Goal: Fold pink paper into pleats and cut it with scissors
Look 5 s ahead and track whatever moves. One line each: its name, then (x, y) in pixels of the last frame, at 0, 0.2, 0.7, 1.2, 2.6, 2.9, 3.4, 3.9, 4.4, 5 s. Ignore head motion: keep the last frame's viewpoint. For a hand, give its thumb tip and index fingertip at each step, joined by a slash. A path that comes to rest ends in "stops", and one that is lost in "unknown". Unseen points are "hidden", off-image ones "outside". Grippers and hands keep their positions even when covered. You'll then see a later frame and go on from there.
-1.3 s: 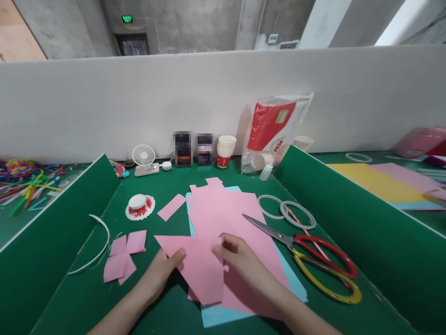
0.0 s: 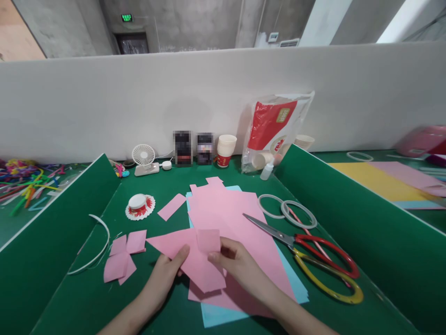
pink origami paper square: (180, 248) (181, 248) (183, 245) (181, 242) (166, 238) (164, 235) (195, 266) (190, 252) (196, 275) (221, 246)
pink rectangular paper strip: (211, 257) (212, 257) (211, 253) (211, 254) hidden (218, 228) (168, 221) (148, 237) stops
left hand: (191, 244)/(187, 258) (191, 242)/(183, 261) (196, 248)/(190, 260) (197, 248)/(185, 265) (191, 243)/(176, 265) (189, 240)/(175, 262) (206, 300)/(211, 281) (201, 269)/(200, 274) (197, 253)/(190, 266) (195, 253)/(192, 264)

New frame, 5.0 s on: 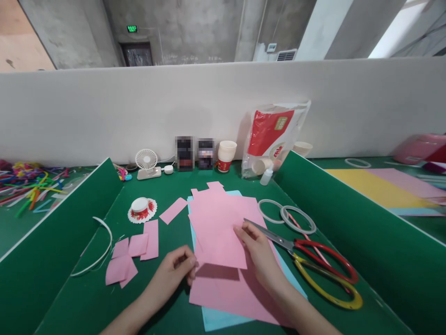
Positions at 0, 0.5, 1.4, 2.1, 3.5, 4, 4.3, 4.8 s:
pink origami paper square: (223, 249) (210, 284) (206, 274) (208, 285) (205, 286) stops
left hand: (198, 255)/(195, 266) (198, 265)/(208, 273) (204, 265)/(190, 275) (206, 265)/(203, 275) stops
right hand: (232, 227)/(242, 237) (213, 247)/(219, 256) (209, 253)/(215, 268) (209, 259)/(210, 265) (206, 257)/(212, 267) (206, 257)/(212, 267) (206, 258)/(212, 267) (207, 260)/(209, 266)

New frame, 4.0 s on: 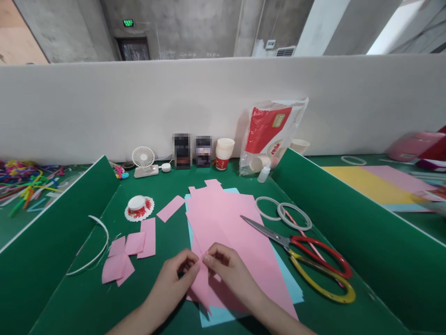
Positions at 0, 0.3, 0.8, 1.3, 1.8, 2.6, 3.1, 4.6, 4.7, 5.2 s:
pink origami paper square: (201, 284) (201, 284) (201, 285) (199, 273) (200, 265) (206, 259) (205, 254) (208, 251) (206, 252) (198, 267)
left hand: (201, 263)/(201, 272) (201, 264)/(201, 271) (201, 264)/(200, 273) (197, 256)/(191, 264) (194, 250)/(185, 263) (203, 256)/(189, 270) (206, 264)/(195, 266) (203, 266)/(193, 277) (200, 261)/(196, 261) (195, 252)/(191, 258)
right hand: (202, 255)/(208, 265) (202, 255)/(208, 265) (203, 257)/(205, 264) (208, 249)/(211, 259) (212, 245)/(213, 254) (214, 239)/(216, 249) (219, 234)/(221, 243) (219, 232)/(223, 242) (217, 235)/(221, 245) (209, 245)/(212, 253)

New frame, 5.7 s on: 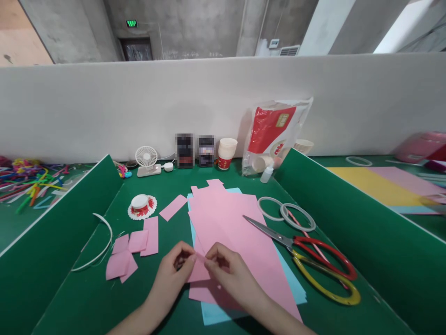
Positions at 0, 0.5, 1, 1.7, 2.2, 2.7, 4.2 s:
pink origami paper square: (198, 270) (201, 287) (216, 255) (204, 289) (202, 286) (199, 288) (203, 287)
left hand: (197, 254)/(196, 262) (201, 270)/(194, 277) (199, 254)/(196, 257) (194, 273)/(194, 284) (202, 267)/(203, 279) (197, 273)/(199, 280) (190, 270)/(192, 277)
right hand: (205, 258)/(209, 267) (205, 259)/(206, 270) (227, 232)/(228, 241) (222, 272)/(216, 276) (205, 262)/(204, 274) (206, 268)/(204, 280) (219, 267)/(216, 272)

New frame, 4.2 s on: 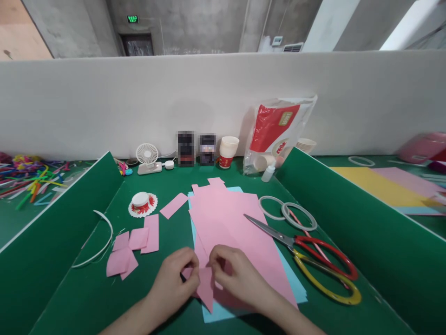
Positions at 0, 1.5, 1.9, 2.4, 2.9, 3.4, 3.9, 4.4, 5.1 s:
pink origami paper square: (203, 285) (204, 286) (200, 276) (204, 285) (206, 283) (216, 252) (204, 253) (198, 250) (196, 254)
left hand: (191, 267)/(192, 274) (202, 267)/(205, 280) (191, 264)/(193, 275) (201, 266)/(204, 279) (196, 276)/(196, 281) (197, 260)/(199, 256) (196, 254)/(199, 242) (194, 240)/(198, 244) (199, 250)/(194, 258)
right hand: (219, 265)/(217, 270) (209, 266)/(206, 274) (224, 263)/(222, 268) (207, 265)/(205, 276) (214, 266)/(213, 272) (225, 238)/(228, 245) (212, 254)/(224, 265) (211, 252)/(226, 262) (206, 266)/(198, 243)

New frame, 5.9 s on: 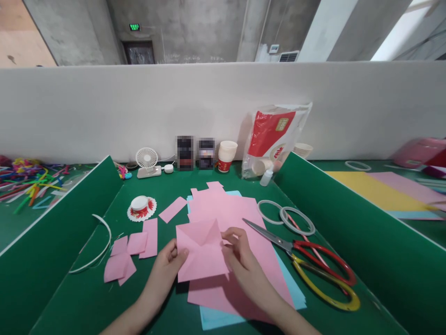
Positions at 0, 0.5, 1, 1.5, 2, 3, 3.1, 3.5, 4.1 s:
pink origami paper square: (201, 249) (200, 243) (203, 244) (203, 254) (205, 254) (211, 251) stops
left hand: (193, 245)/(194, 242) (182, 240)/(182, 229) (195, 250)/(198, 247) (190, 251)/(191, 237) (191, 251)/(196, 240) (196, 244)/(202, 238) (199, 242)/(205, 238) (200, 244)/(207, 243) (200, 243)/(209, 244)
right hand: (224, 246)/(219, 234) (225, 253)/(216, 252) (217, 245)/(232, 256) (218, 245)/(215, 239) (219, 243)/(216, 240) (224, 237)/(220, 239) (225, 236)/(222, 239) (228, 238)/(223, 243) (228, 238)/(219, 242)

